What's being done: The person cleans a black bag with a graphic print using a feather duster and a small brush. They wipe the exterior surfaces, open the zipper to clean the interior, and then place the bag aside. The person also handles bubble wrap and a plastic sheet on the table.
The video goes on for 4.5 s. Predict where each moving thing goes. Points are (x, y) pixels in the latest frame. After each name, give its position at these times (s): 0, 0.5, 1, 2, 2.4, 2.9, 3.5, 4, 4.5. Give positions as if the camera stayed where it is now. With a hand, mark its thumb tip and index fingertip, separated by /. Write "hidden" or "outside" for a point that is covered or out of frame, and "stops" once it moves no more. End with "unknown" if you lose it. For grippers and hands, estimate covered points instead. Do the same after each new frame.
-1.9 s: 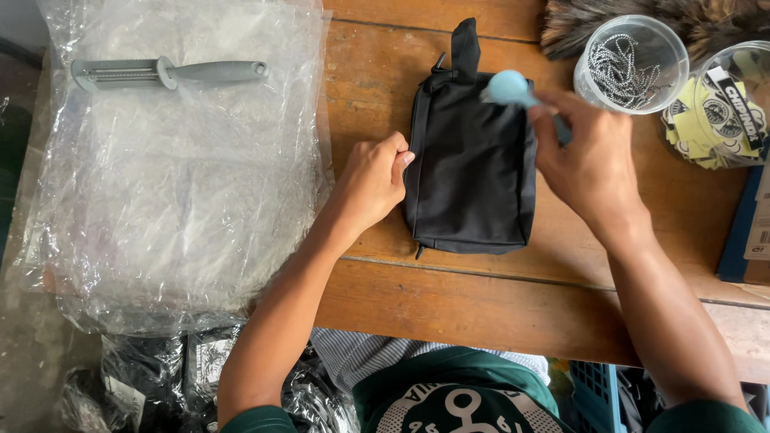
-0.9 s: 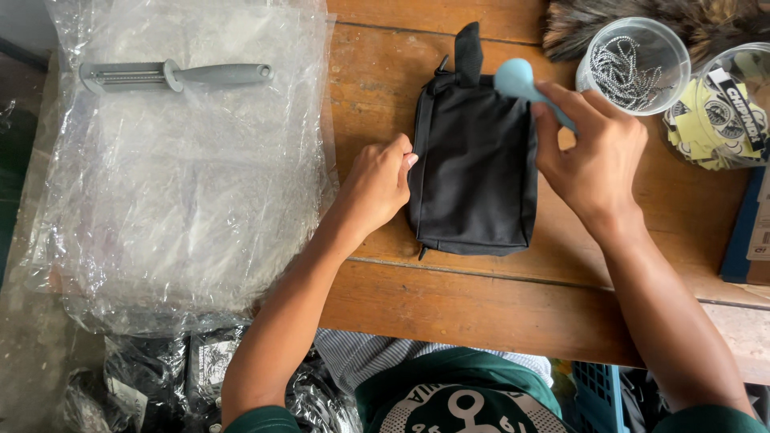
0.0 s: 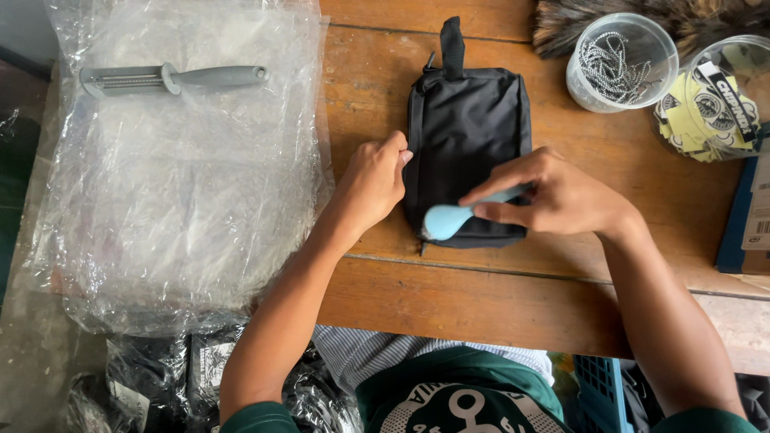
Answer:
black zip pouch with graphic print: (467, 154) (467, 166) (469, 156) (469, 156) (453, 127) (476, 158) (531, 234) (537, 217) (499, 210)
small light blue brush: (469, 212) (477, 139) (494, 118) (549, 67) (618, 165) (649, 190) (655, 191) stops
left hand: (408, 153)/(402, 162) (407, 153)/(405, 161) (406, 155)/(403, 162) (407, 152)/(397, 161) (395, 122)/(392, 133) (474, 173)/(455, 181) (469, 261)/(411, 206) (481, 321)/(448, 269) (438, 272)/(453, 286)
right hand: (477, 204)/(460, 190) (482, 158)/(471, 140) (504, 129)/(499, 112) (552, 81)/(548, 63) (635, 192)/(624, 169) (638, 221)/(637, 191) (618, 222)/(586, 210) (470, 321)/(487, 277) (547, 261)/(534, 276)

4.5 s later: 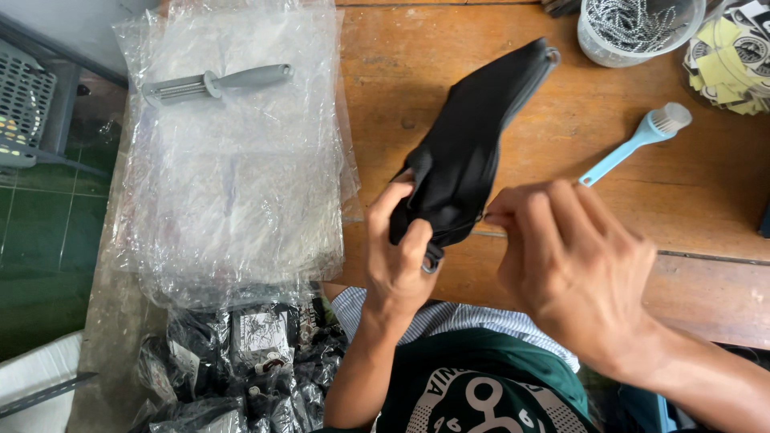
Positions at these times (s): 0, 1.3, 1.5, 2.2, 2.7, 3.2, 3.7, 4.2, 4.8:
black zip pouch with graphic print: (469, 150) (464, 145) (469, 150) (526, 140) (506, 220) (533, 170) (509, 160) (453, 170) (445, 157)
left hand: (417, 217)/(425, 224) (385, 209)/(397, 208) (428, 225)/(411, 178) (466, 165)/(474, 143) (555, 102)/(512, 131) (540, 232)/(490, 241) (461, 218)/(440, 234) (516, 187)/(517, 192) (493, 172)/(505, 173)
right hand: (516, 199)/(504, 214) (536, 158)/(524, 159) (492, 177)/(496, 184) (561, 158)/(545, 168) (569, 199)/(533, 197) (564, 183)/(554, 188) (604, 129)/(596, 136) (554, 186)/(560, 195) (549, 173)/(559, 183)

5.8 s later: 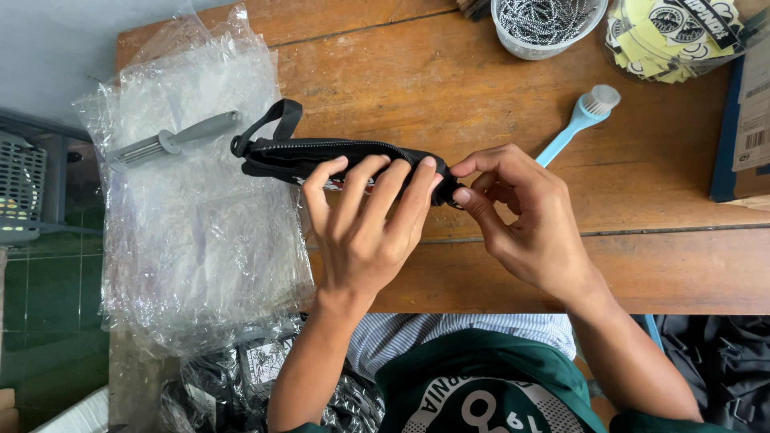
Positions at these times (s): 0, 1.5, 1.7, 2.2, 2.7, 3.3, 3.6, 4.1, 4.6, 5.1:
black zip pouch with graphic print: (346, 161) (376, 184) (375, 192) (369, 191) (374, 184) (383, 187) (386, 183) (394, 181) (406, 194) (408, 189)
left hand: (437, 169)/(428, 166) (412, 198)/(413, 183) (401, 202)/(427, 183) (436, 200)/(439, 204) (429, 217)/(435, 199) (468, 229)/(423, 203) (475, 233)/(459, 183) (452, 160)/(462, 132) (477, 103)/(478, 117) (492, 69)/(487, 108)
right hand: (458, 190)/(456, 175) (439, 178)/(451, 185) (473, 171)/(481, 180) (463, 181)/(468, 195) (471, 182)/(477, 199) (470, 188)/(482, 203) (480, 185)/(486, 204) (496, 155)/(492, 171) (498, 139)/(487, 152) (509, 128)/(499, 141)

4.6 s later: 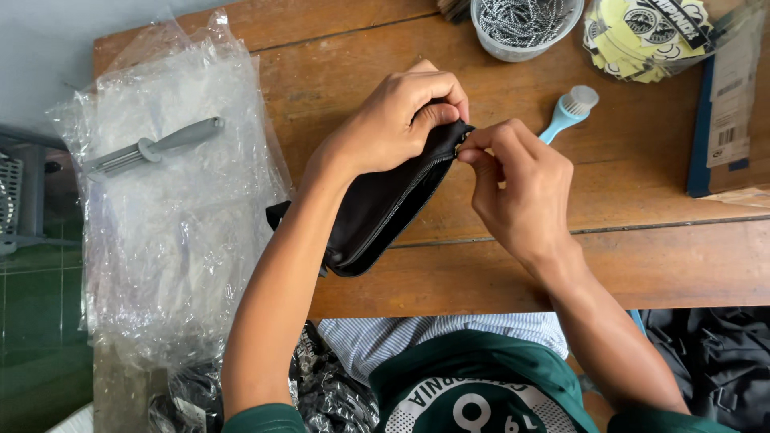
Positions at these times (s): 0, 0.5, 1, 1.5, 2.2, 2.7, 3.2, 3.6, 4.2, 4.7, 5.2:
black zip pouch with graphic print: (391, 198) (394, 192) (395, 205) (418, 158) (366, 171) (366, 176) (369, 185) (371, 189) (369, 176) (358, 174) (350, 183)
left hand: (458, 107)/(460, 121) (471, 73)/(468, 112) (497, 84)/(461, 125) (454, 195)/(425, 171) (437, 185)/(429, 169) (434, 174)/(432, 172) (384, 173)/(386, 176) (379, 185)/(388, 186) (350, 171)/(387, 152) (313, 171)/(357, 122) (376, 192)/(380, 201)
right hand: (480, 142)/(470, 155) (491, 131)/(481, 144) (490, 123)/(484, 138) (485, 148)/(486, 161) (460, 162)/(470, 182) (438, 197)/(446, 161) (463, 169)/(453, 179) (425, 192)/(431, 168) (392, 153)/(386, 170) (471, 144)/(438, 178) (410, 202)/(400, 197)

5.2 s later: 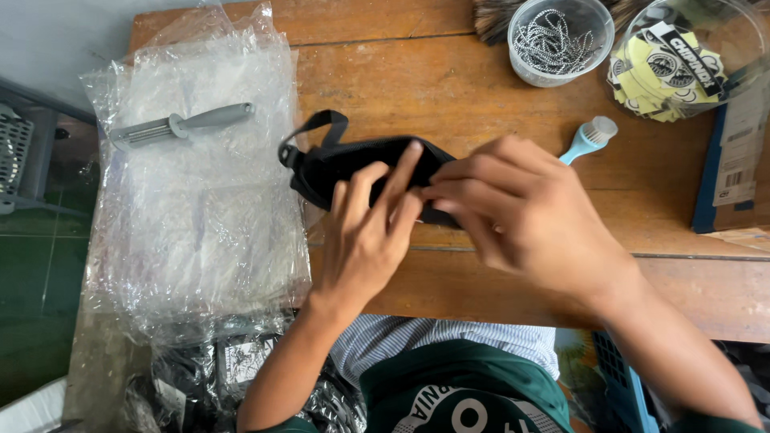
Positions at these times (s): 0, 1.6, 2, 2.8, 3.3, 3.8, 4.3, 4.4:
black zip pouch with graphic print: (379, 178) (403, 163) (389, 102) stops
black shoulder strap: hidden (571, 147) (637, 151) (475, 252) (507, 248) (466, 288) (498, 285) (481, 257)
left hand: (407, 188)/(409, 197) (345, 213)/(348, 183) (397, 226)/(374, 200) (306, 307)/(304, 301) (262, 340)/(280, 312) (185, 377)/(177, 322) (483, 240)/(495, 210) (394, 159)/(389, 151)
right hand: (444, 199)/(434, 194) (580, 127)/(617, 91) (642, 149)/(670, 118) outside unknown

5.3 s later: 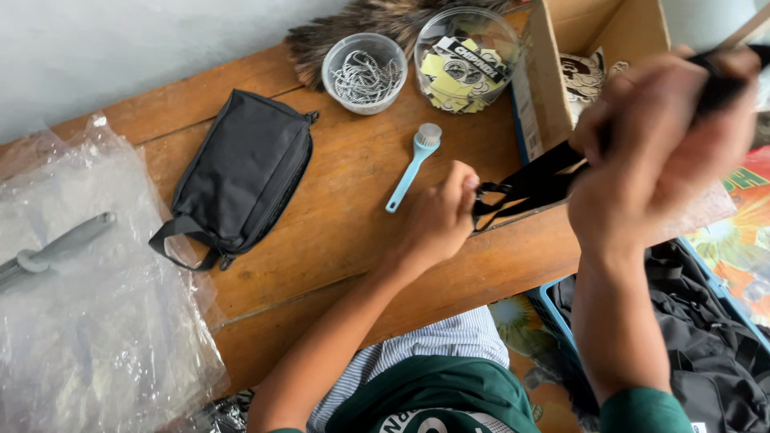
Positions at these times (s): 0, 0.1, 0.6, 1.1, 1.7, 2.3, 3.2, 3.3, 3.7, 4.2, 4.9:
black zip pouch with graphic print: (243, 172) (243, 172) (243, 172) (232, 173) (205, 230) (229, 189) (116, 258) stops
black shoulder strap: (565, 166) (530, 174) (507, 230) (504, 230) (504, 230) hidden hidden hidden hidden hidden hidden
clear plastic bag: (90, 301) (90, 301) (90, 301) (90, 301) (90, 301) (90, 301) (93, 350) (92, 356) (78, 378) (102, 348) (84, 361)
left hand: (472, 179)/(473, 190) (477, 196)/(477, 194) (366, 199)/(354, 215) (246, 226)/(243, 206) (121, 245)/(127, 238) (115, 418)/(80, 410) outside (110, 432)/outside (135, 425)/outside (223, 377)/(165, 403) (158, 407)/(174, 372)
right hand: (686, 79)/(632, 105) (557, 46)/(596, 77) (459, 144)/(464, 133) (414, 159)/(453, 129) (252, 192)/(227, 136) (186, 174)/(159, 151) outside/(30, 308) outside/(25, 295) (47, 390)/(8, 385) (134, 388)/(130, 396) (99, 403)/(96, 402)

